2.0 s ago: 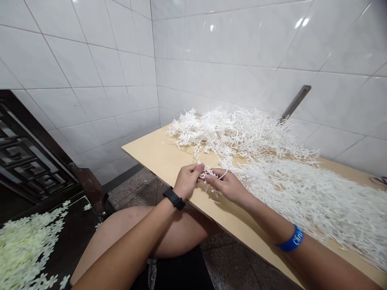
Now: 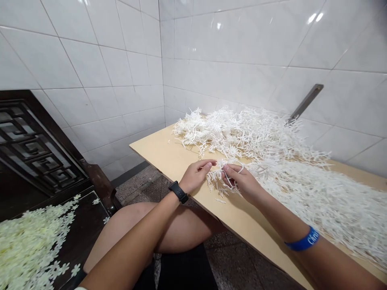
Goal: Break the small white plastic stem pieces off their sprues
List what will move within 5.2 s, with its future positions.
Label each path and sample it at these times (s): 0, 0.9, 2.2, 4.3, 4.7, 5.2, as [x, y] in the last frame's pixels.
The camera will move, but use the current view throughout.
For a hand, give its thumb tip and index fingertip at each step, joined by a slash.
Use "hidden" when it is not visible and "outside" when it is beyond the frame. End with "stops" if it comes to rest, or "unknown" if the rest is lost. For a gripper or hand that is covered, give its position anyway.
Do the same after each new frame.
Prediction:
white plastic sprue with stem clusters: hidden hidden hidden [177, 130] [194, 151] [210, 164]
left hand: [213, 166]/[217, 163] [212, 166]/[214, 165] [206, 163]/[204, 164] unknown
right hand: [223, 165]/[225, 180] [222, 170]/[226, 181] [219, 174]/[225, 185] [179, 118]/[183, 122] [201, 144]/[204, 151] [214, 171]/[215, 181]

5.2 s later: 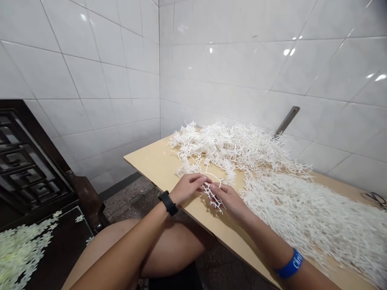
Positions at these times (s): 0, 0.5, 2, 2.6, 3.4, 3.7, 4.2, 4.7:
white plastic sprue with stem clusters: [206, 177] [203, 174] [198, 175] [198, 176] [200, 177] [199, 178] [189, 174] [189, 173]
left hand: [208, 179]/[212, 182] [207, 185]/[208, 188] [206, 179]/[214, 182] [206, 181]/[215, 180] [211, 186]/[218, 184] [207, 180]/[209, 191] [196, 168]/[200, 174] [194, 168]/[197, 171]
right hand: [209, 185]/[210, 194] [222, 185]/[213, 182] [205, 192]/[202, 186] [212, 183]/[204, 191] [202, 191]/[204, 197] [201, 191]/[204, 208] [214, 191]/[203, 189] [250, 193]/[231, 180]

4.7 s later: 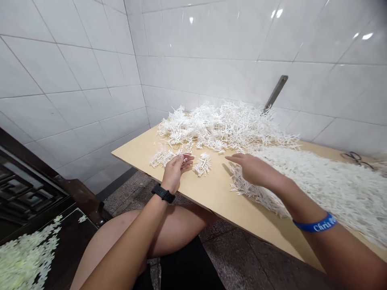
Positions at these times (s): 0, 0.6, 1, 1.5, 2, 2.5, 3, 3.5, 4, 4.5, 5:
white plastic sprue with stem clusters: [181, 159] [179, 159] [180, 160] [180, 159] [175, 159] [176, 157] [173, 156] [173, 157] [176, 159] [178, 160] [180, 161]
left hand: [185, 154]/[189, 155] [184, 156]/[187, 156] [188, 158]/[191, 157] [192, 166]/[194, 163] [194, 169]/[196, 161] [189, 166]/[188, 172] [182, 159]/[184, 167] [180, 156]/[182, 166] [176, 152]/[174, 153] [187, 167]/[193, 163] [201, 186]/[196, 155]
right hand: [242, 168]/[224, 159] [199, 169]/[195, 167] [202, 167]/[198, 167] [201, 170]/[200, 177] [196, 167]/[199, 174] [197, 172]/[196, 174] [219, 156]/[214, 154] [207, 161]/[205, 162] [198, 174]/[196, 169] [200, 170]/[195, 172] [202, 171]/[198, 173]

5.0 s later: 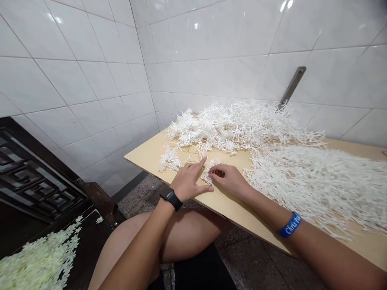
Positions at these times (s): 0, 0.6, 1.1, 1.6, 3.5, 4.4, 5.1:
white plastic sprue with stem clusters: [190, 164] [191, 165] [188, 165] [192, 165] hidden [186, 171] [185, 169]
left hand: [213, 190]/[207, 157] [212, 187]/[209, 155] [218, 187]/[209, 153] [209, 171]/[196, 148] unknown
right hand: [214, 174]/[209, 176] [214, 170]/[210, 174] [211, 167]/[215, 170] [214, 169]/[214, 164] unknown

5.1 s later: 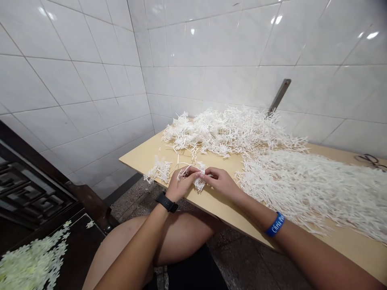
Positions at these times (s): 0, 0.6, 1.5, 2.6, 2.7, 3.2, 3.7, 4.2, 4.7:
white plastic sprue with stem clusters: [180, 172] [181, 171] [183, 170] [186, 167] [188, 165] [193, 163] stops
left hand: [200, 173]/[200, 174] [197, 171]/[197, 175] [196, 168]/[196, 177] [190, 163]/[194, 170] [189, 162]/[193, 169] [209, 178]/[208, 165] [208, 179]/[208, 176] [199, 168]/[200, 174] [195, 165]/[199, 172]
right hand: [200, 176]/[204, 181] [204, 175]/[210, 183] [199, 179]/[203, 190] [203, 176]/[207, 188] [204, 176]/[208, 188] [207, 168]/[208, 180] [206, 171]/[209, 183] [201, 175]/[212, 187] [201, 182]/[217, 192]

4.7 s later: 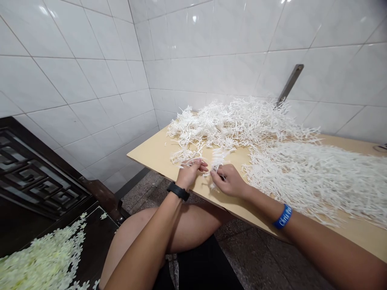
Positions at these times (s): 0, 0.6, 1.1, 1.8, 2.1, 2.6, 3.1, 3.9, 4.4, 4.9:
white plastic sprue with stem clusters: [200, 159] [205, 155] [201, 158] [205, 156] [201, 155] [186, 146] [189, 151] [199, 155] [184, 150] [191, 154]
left hand: [202, 158]/[205, 165] [210, 164]/[214, 162] [195, 156]/[199, 160] [211, 166]/[212, 160] [206, 163]/[205, 161] [182, 150]/[183, 151] [196, 156]/[197, 156] [210, 162]/[212, 173] [196, 152]/[202, 154] [204, 158]/[212, 155]
right hand: [208, 175]/[224, 185] [218, 159]/[225, 172] [210, 171]/[222, 184] [208, 165]/[207, 174] [202, 171]/[196, 170] [195, 196]/[188, 176] [239, 171]/[227, 158] [202, 168]/[205, 178] [218, 169]/[214, 172] [198, 165]/[201, 176]

